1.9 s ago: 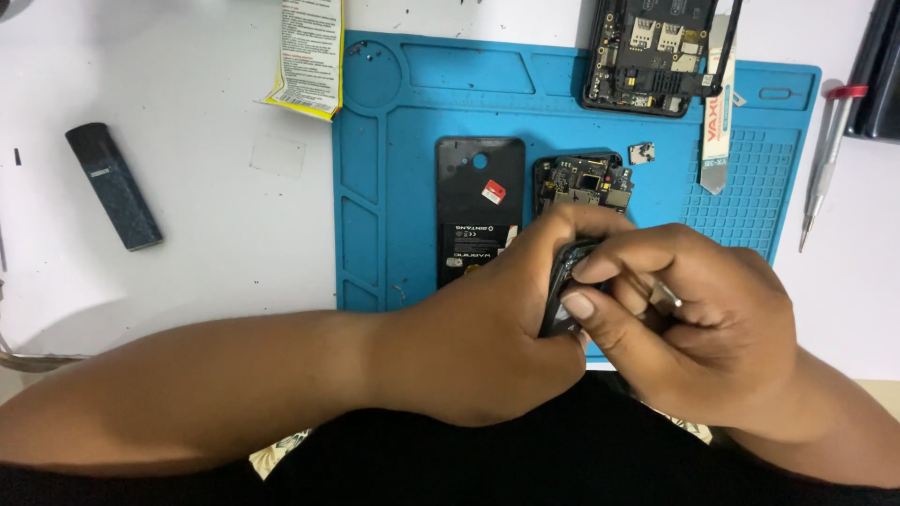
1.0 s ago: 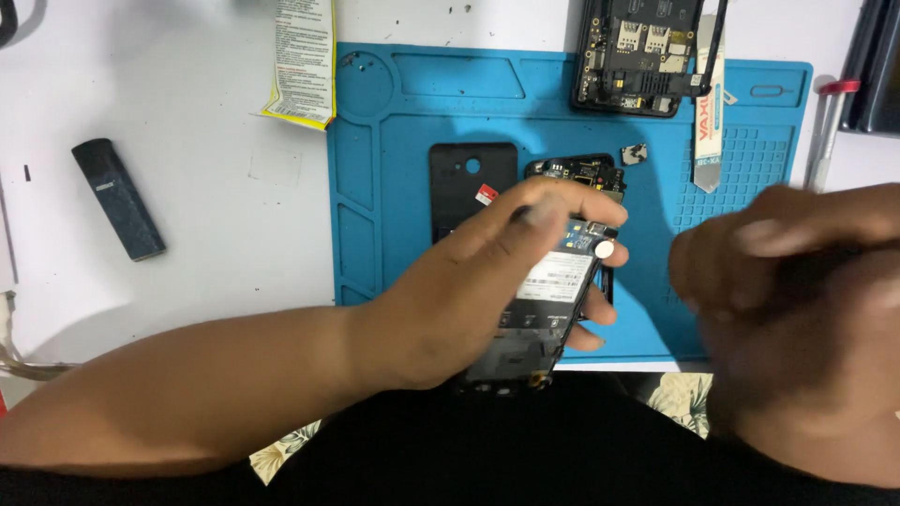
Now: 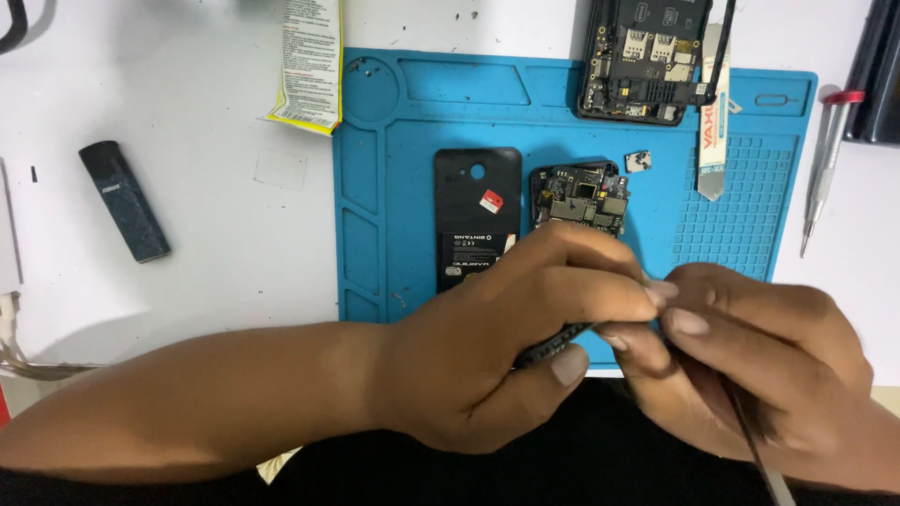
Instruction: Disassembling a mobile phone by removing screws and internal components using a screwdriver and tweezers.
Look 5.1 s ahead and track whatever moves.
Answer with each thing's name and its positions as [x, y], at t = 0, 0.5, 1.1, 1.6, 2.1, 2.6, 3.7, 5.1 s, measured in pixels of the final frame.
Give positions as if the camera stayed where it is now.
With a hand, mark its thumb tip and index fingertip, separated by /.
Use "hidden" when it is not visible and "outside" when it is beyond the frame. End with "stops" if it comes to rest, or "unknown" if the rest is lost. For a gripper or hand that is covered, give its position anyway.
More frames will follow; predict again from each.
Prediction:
phone display assembly with white label: [551, 342] [584, 334] [587, 326] [588, 325] [584, 331] [582, 315] [591, 304] [576, 290]
metal tweezers: [752, 443] [751, 446] [706, 412] [707, 404] [711, 408] [722, 420] [715, 345] [766, 333]
left hand: [577, 355]/[648, 306] [578, 363]/[626, 285] [589, 363]/[633, 262] [593, 358]/[632, 257] [591, 362]/[637, 267] [591, 346]/[624, 240] [587, 340]/[618, 225] [623, 364]/[642, 214]
right hand: [629, 345]/[681, 303] [623, 355]/[660, 302] [629, 351]/[640, 325] [629, 336]/[642, 319] [633, 341]/[641, 325] [620, 334]/[646, 291] [616, 311]/[632, 294] [663, 313]/[647, 273]

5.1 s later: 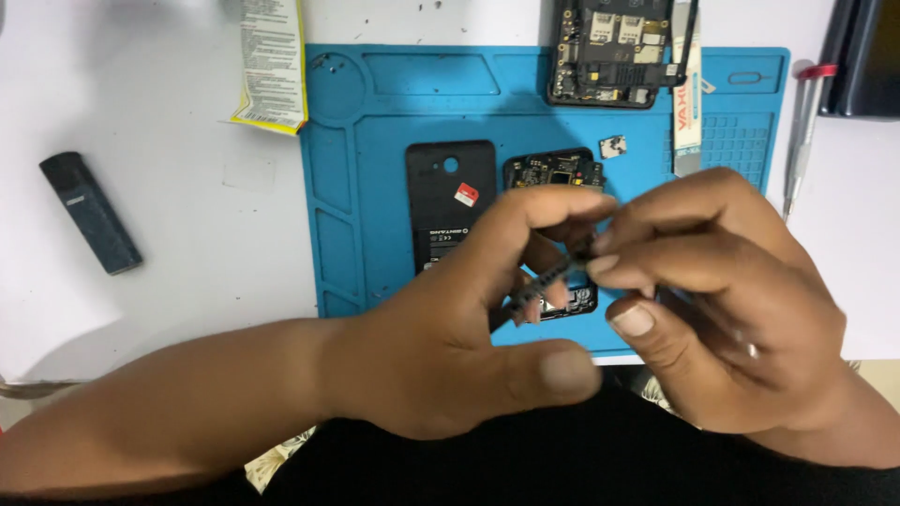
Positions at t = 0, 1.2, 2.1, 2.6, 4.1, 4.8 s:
phone display assembly with white label: [541, 285] [524, 311] [489, 298] [482, 310] [486, 308] [492, 309]
metal tweezers: [720, 323] hidden [717, 117] stops
flat Yaxun pry tool: [686, 98] [715, 77] [669, 322] [634, 310] [623, 305] [608, 308]
small blue circuit board: hidden [544, 247] [506, 199] [511, 210] [515, 212] [520, 217]
left hand: [574, 362]/[607, 204] [454, 253]/[590, 220] [444, 137]/[566, 173] [446, 150]/[567, 188] [461, 154]/[564, 196] [465, 161]/[570, 198]
right hand: [631, 304]/[615, 264] [735, 146]/[751, 121] [623, 349]/[627, 335] [606, 325]/[610, 311] [590, 302]/[594, 284] [585, 305]/[589, 295]

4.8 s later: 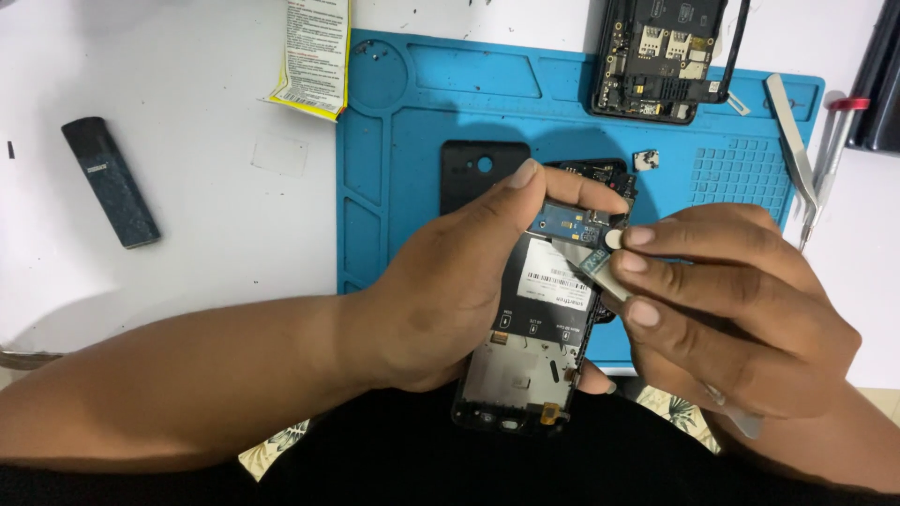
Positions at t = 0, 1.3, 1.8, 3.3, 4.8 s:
phone display assembly with white label: [537, 316] [533, 322] [534, 326] [518, 325] [532, 324]
flat Yaxun pry tool: [650, 323] [621, 327] [626, 327] [624, 338] [601, 304]
left hand: [531, 165]/[621, 210] [534, 171]/[624, 219] [539, 177]/[626, 228] [494, 144]/[619, 241] [500, 159]/[608, 227]
right hand: [624, 318]/[632, 309] [605, 322]/[608, 312] [601, 318]/[608, 318] [598, 335]/[606, 339] [568, 372]/[575, 338]

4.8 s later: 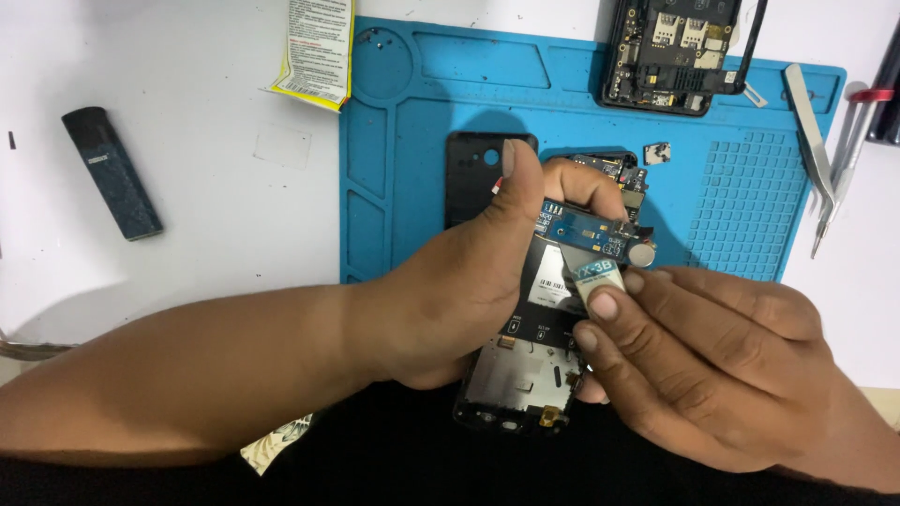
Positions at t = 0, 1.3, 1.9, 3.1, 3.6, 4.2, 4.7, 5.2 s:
phone display assembly with white label: [541, 323] [508, 350] [509, 341] [534, 310] [521, 295] [514, 305] [529, 299] [539, 287]
flat Yaxun pry tool: [612, 302] [720, 353] [641, 316] hidden hidden hidden [786, 190] [768, 209]
small blue circuit board: [589, 233] [583, 233] [581, 233] hidden hidden hidden [619, 209] [610, 214]
left hand: [511, 152]/[621, 224] [467, 112]/[622, 231] [493, 132]/[616, 226] [528, 140]/[602, 201] [493, 119]/[610, 185] [579, 200]/[592, 207] [597, 207]/[603, 206] [585, 195]/[598, 197]
right hand: [577, 372]/[585, 337] [692, 358]/[691, 295] [639, 345]/[624, 313] outside/[899, 97] unknown

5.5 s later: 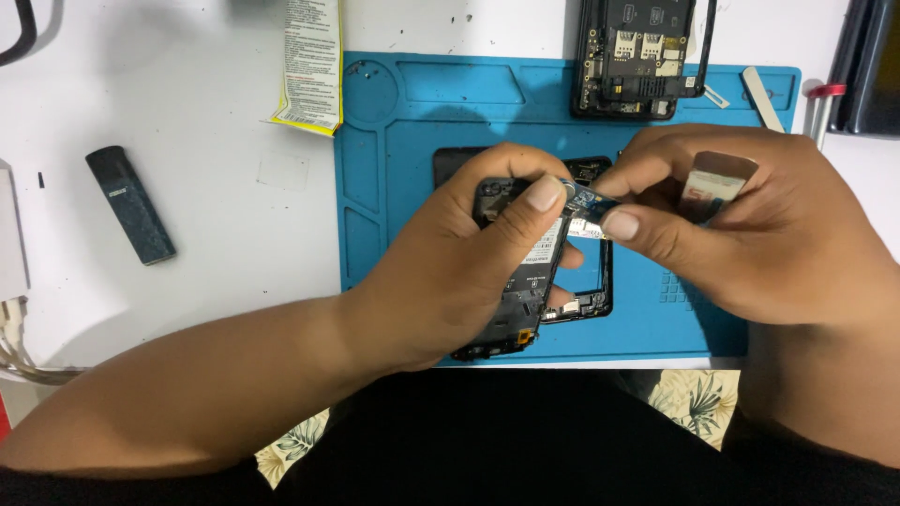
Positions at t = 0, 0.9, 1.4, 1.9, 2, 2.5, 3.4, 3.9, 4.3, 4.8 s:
phone display assembly with white label: [523, 277] [437, 173] [483, 186] [541, 203] [558, 206] [619, 245] [576, 245] [573, 246] [512, 237] [474, 261]
flat Yaxun pry tool: [712, 190] [628, 240] [673, 203] [665, 193] [681, 199] [733, 263] [700, 267] [669, 249] [615, 231] [570, 268]
small blue circuit board: [588, 202] [566, 264] [580, 278] [580, 278] hidden hidden hidden hidden hidden hidden
black phone back cover with battery and red card: [451, 167] [451, 167] [451, 167] [451, 167] [451, 167] [451, 167] [451, 167] [451, 167] [451, 167] [434, 254]
black phone midframe with motherboard: [591, 246] [591, 246] [591, 246] [591, 246] [591, 246] [591, 246] [594, 347] [581, 280] [516, 278] [498, 297]
left hand: [556, 188]/[577, 193] [331, 55]/[437, 38] [405, 76]/[504, 60] [533, 141]/[528, 122] [543, 147]/[531, 100] [536, 159]/[528, 92] [554, 344]/[540, 282] [562, 359]/[532, 289] [491, 331]/[434, 247] [482, 334]/[423, 240]
right hand: [613, 220]/[602, 197] [592, 280]/[576, 257] [584, 244]/[578, 215] [574, 226]/[610, 218] [590, 234]/[633, 234] [644, 270]/[634, 252] [622, 274]/[630, 213] [611, 252]/[610, 242] [549, 243]/[539, 245] [515, 289]/[519, 221]

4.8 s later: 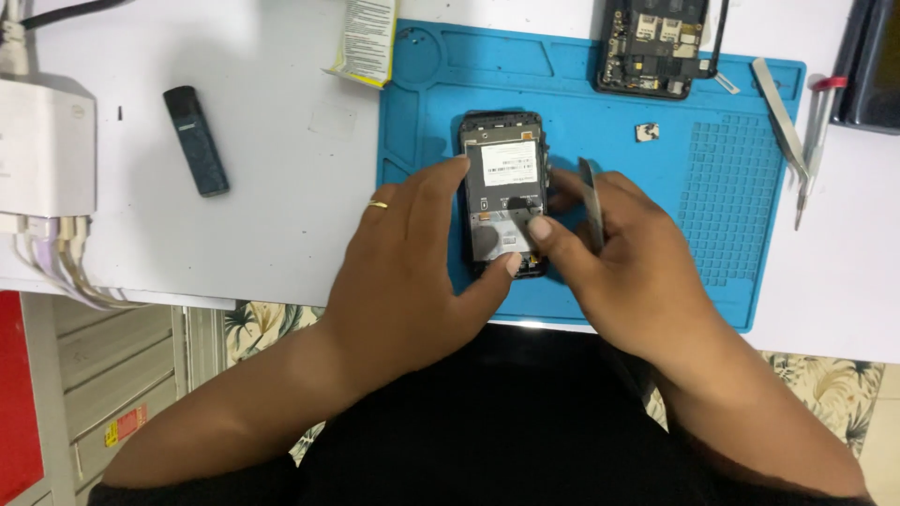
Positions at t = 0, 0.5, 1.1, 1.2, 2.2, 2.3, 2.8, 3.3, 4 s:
phone display assembly with white label: [506, 194] [493, 194] [408, 183] [373, 180] [334, 176] [329, 179] [316, 174] [303, 161] [312, 166]
flat Yaxun pry tool: [592, 208] [608, 218] [522, 207] [493, 202] [459, 215] [542, 185] [677, 123] [682, 126] [317, 99]
black phone back cover with battery and red card: [467, 194] [457, 195] [403, 196] [371, 192] [367, 161] [364, 164] [314, 110] [282, 88] [310, 64]
black phone midframe with motherboard: [534, 197] [526, 195] [443, 188] [409, 183] hidden hidden hidden hidden hidden
left hand: [510, 257]/[464, 165] [492, 249]/[434, 150] [405, 237]/[339, 137] [385, 234]/[317, 138] [373, 234]/[277, 120] [368, 231]/[273, 118] [356, 221]/[250, 121] [351, 199]/[205, 128] [375, 203]/[232, 136]
right hand: [541, 221]/[546, 170] [553, 237]/[556, 174] [466, 229]/[455, 178] [435, 228]/[430, 165] [412, 242]/[408, 154] [493, 203]/[507, 132] [634, 137]/[679, 146] [645, 142]/[664, 153] [324, 134]/[351, 136]

